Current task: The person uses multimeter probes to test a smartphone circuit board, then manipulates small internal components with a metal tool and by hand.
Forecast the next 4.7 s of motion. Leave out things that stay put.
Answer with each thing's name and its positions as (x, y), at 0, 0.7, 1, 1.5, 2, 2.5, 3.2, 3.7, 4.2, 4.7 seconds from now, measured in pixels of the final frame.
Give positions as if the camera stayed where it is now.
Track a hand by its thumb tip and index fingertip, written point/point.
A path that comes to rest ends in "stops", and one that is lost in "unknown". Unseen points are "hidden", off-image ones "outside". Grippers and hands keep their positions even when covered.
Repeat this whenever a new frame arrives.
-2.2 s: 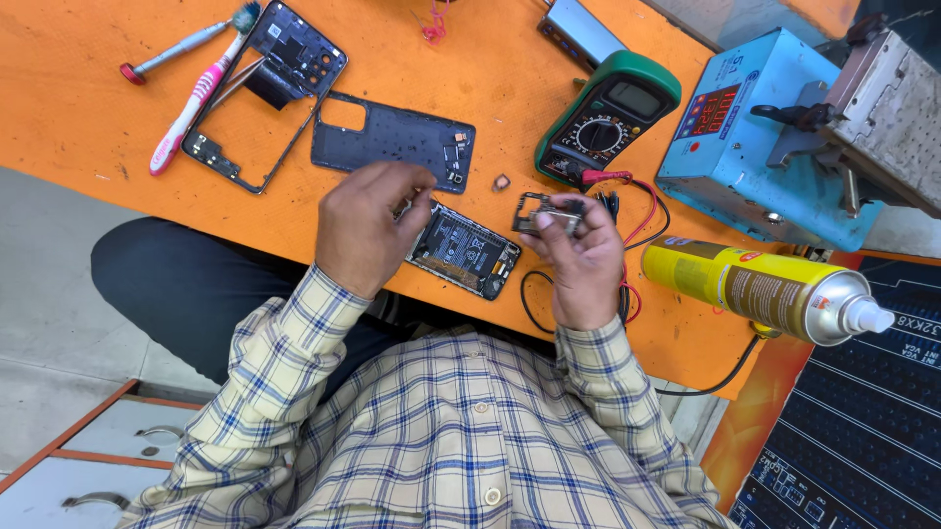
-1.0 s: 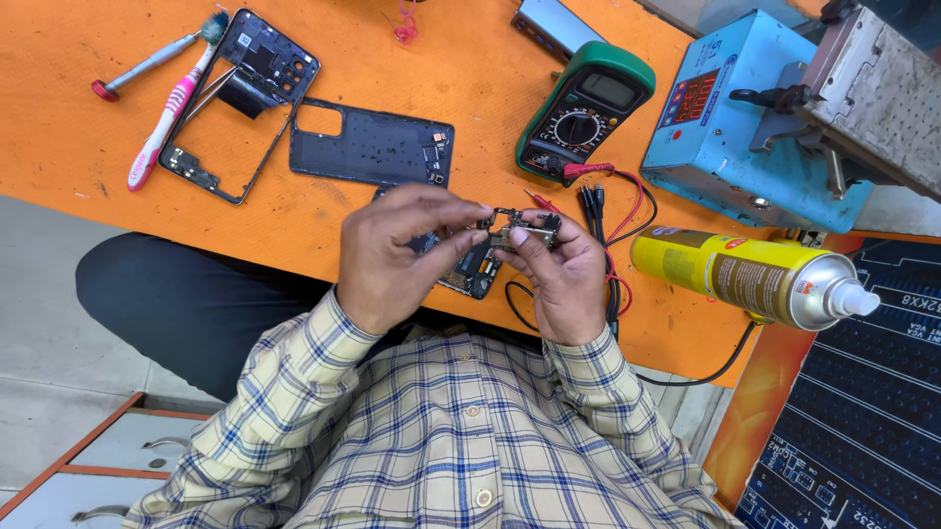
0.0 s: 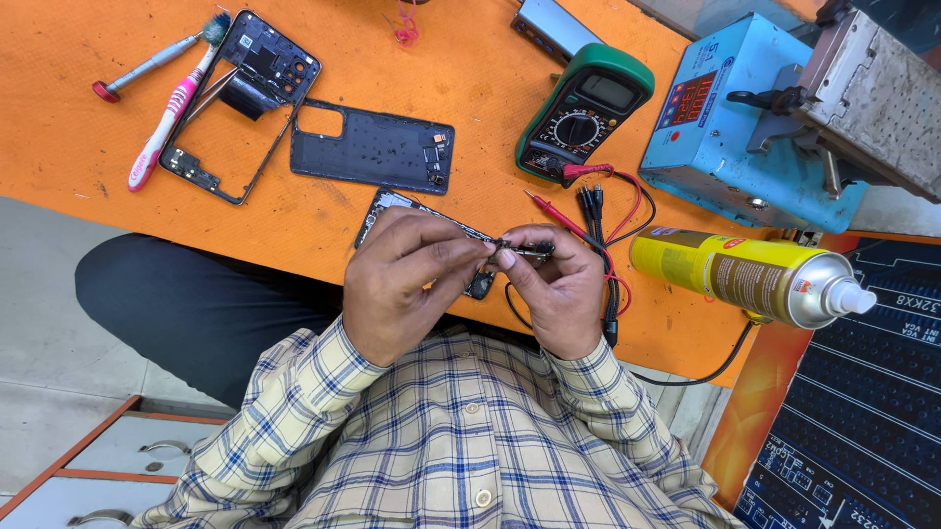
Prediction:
smartphone circuit board: (520, 248) (511, 257) (504, 257) (496, 252) (510, 238) (512, 238) (512, 230) (512, 231) (510, 231) (502, 236)
large square camera module: (493, 244) (480, 260) (476, 254) (471, 252) (490, 245) (491, 244) (489, 234) (492, 233) (489, 224) (479, 231)
small black camera module: (435, 178) (435, 178) (435, 178) (435, 178) (435, 178) (435, 178) hidden hidden (469, 233) (470, 241)
left hand: (475, 263)/(480, 242) (472, 278)/(469, 250) (463, 266)/(461, 243) (455, 260)/(453, 242) (414, 188)/(414, 169) (419, 167)/(420, 151) (433, 190)/(440, 179) (434, 194)/(436, 188) (453, 243)/(453, 220) (458, 250)/(456, 223)
right hand: (504, 257)/(507, 242) (506, 268)/(506, 250) (498, 268)/(496, 249) (495, 261)/(502, 227) (525, 234)/(525, 212) (525, 236)/(525, 211) (521, 235)/(524, 206) (520, 237)/(527, 212) (518, 235)/(531, 215) (507, 244)/(526, 222)

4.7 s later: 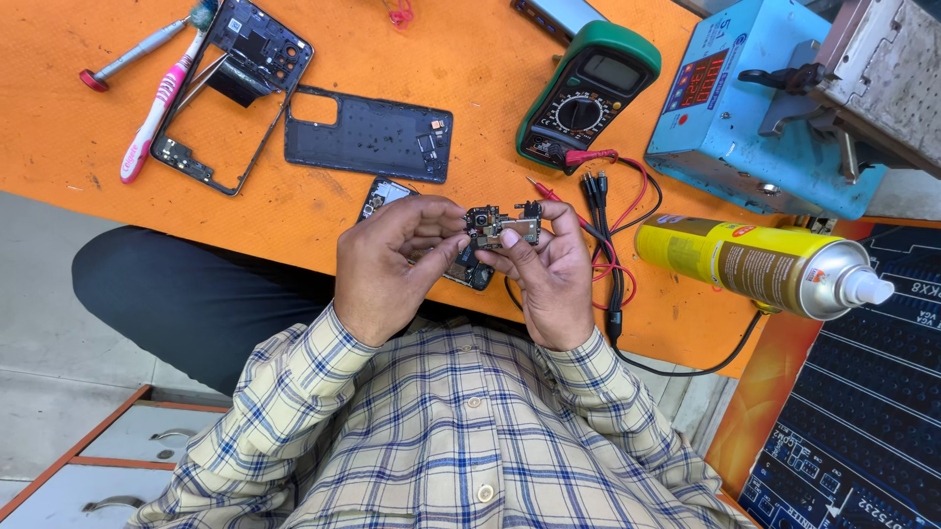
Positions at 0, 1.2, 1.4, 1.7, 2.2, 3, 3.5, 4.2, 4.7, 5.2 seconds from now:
smartphone circuit board: (504, 226) (509, 245) (508, 248) (507, 253) (501, 247) (489, 230) stops
large square camera module: (481, 220) (484, 244) (481, 248) (480, 254) (474, 246) (466, 225) (471, 222) stops
small black camera module: (470, 232) (474, 256) (475, 260) (475, 263) (476, 262) (469, 244) (474, 239) stops
left hand: (458, 241)/(456, 212) (462, 259)/(453, 234) (461, 265)/(453, 234) (459, 268)/(453, 235) (458, 264)/(451, 236) (452, 243)/(444, 205) (454, 241)/(454, 230) (459, 251)/(451, 245) (461, 254)/(455, 246) (459, 246)/(455, 238)
right hand: (510, 234)/(529, 211) (516, 254)/(535, 228) (516, 259)/(535, 233) (515, 263)/(536, 242) (509, 257)/(524, 229) (489, 238)/(502, 215) (494, 235)/(507, 210) (490, 233)/(491, 219) (486, 231)/(492, 226) (489, 230)/(494, 215)

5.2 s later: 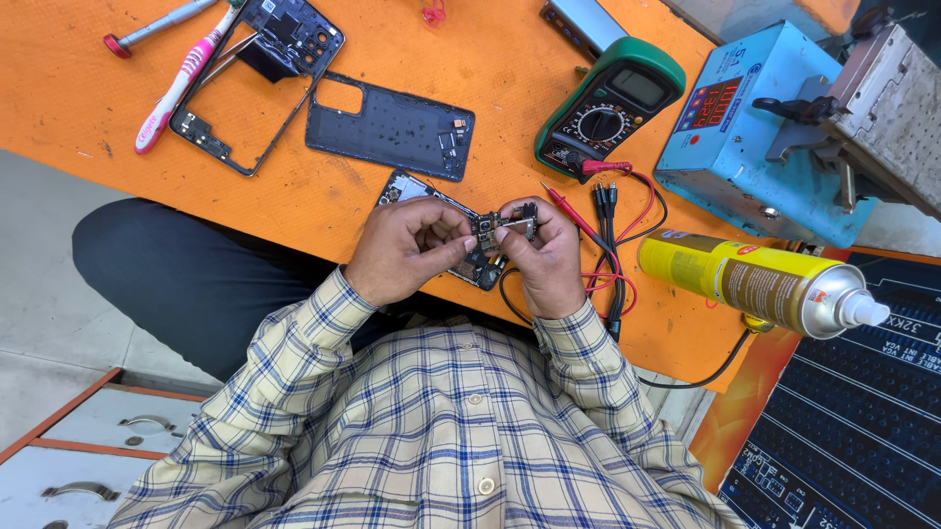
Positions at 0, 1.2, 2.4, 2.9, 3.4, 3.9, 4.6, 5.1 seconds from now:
smartphone circuit board: (503, 231) (508, 236) (516, 215) (517, 216) (518, 216) (517, 216) (513, 217) (520, 228)
large square camera module: (485, 226) (487, 233) (496, 206) (497, 206) (496, 207) (496, 206) (489, 215) hidden
small black camera module: (487, 241) (489, 248) (494, 219) (495, 220) (494, 220) (495, 219) (493, 229) hidden
small copper-backed camera module: (459, 123) (459, 123) (459, 123) (459, 123) (459, 123) (459, 123) (453, 122) (493, 208)
left hand: (469, 246)/(465, 237) (473, 250)/(468, 240) (424, 151)/(429, 134) (446, 159)/(439, 130) (463, 151)/(437, 129) (446, 130)/(435, 110) (449, 125)/(442, 113) (480, 216)/(479, 199)
right hand: (498, 231)/(504, 217) (499, 232)/(502, 224) (521, 228)/(526, 199) (524, 227)/(527, 199) (523, 229)/(529, 198) (522, 229)/(528, 198) (521, 231)/(523, 197) (533, 230)/(525, 199)

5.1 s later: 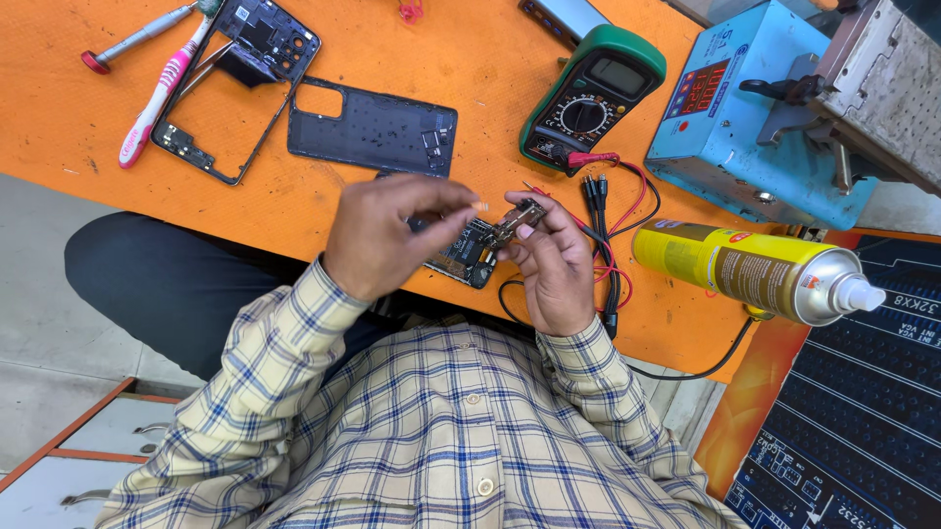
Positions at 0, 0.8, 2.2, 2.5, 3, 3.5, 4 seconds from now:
small copper-backed camera module: (479, 207) (491, 224) (487, 246) (487, 249) (486, 249) (487, 239) (490, 235)
left hand: (469, 216)/(467, 200) (475, 241)/(474, 223) (475, 256)/(472, 238) (473, 258)/(472, 241) (473, 258)/(470, 240) (474, 251)/(462, 233) (474, 251)/(463, 231)
right hand: (526, 228)/(517, 197) (499, 239)/(509, 201) (496, 253)/(508, 226) (495, 256)/(507, 234) (493, 255)/(503, 230) (494, 250)/(500, 223) (496, 246)/(504, 222)

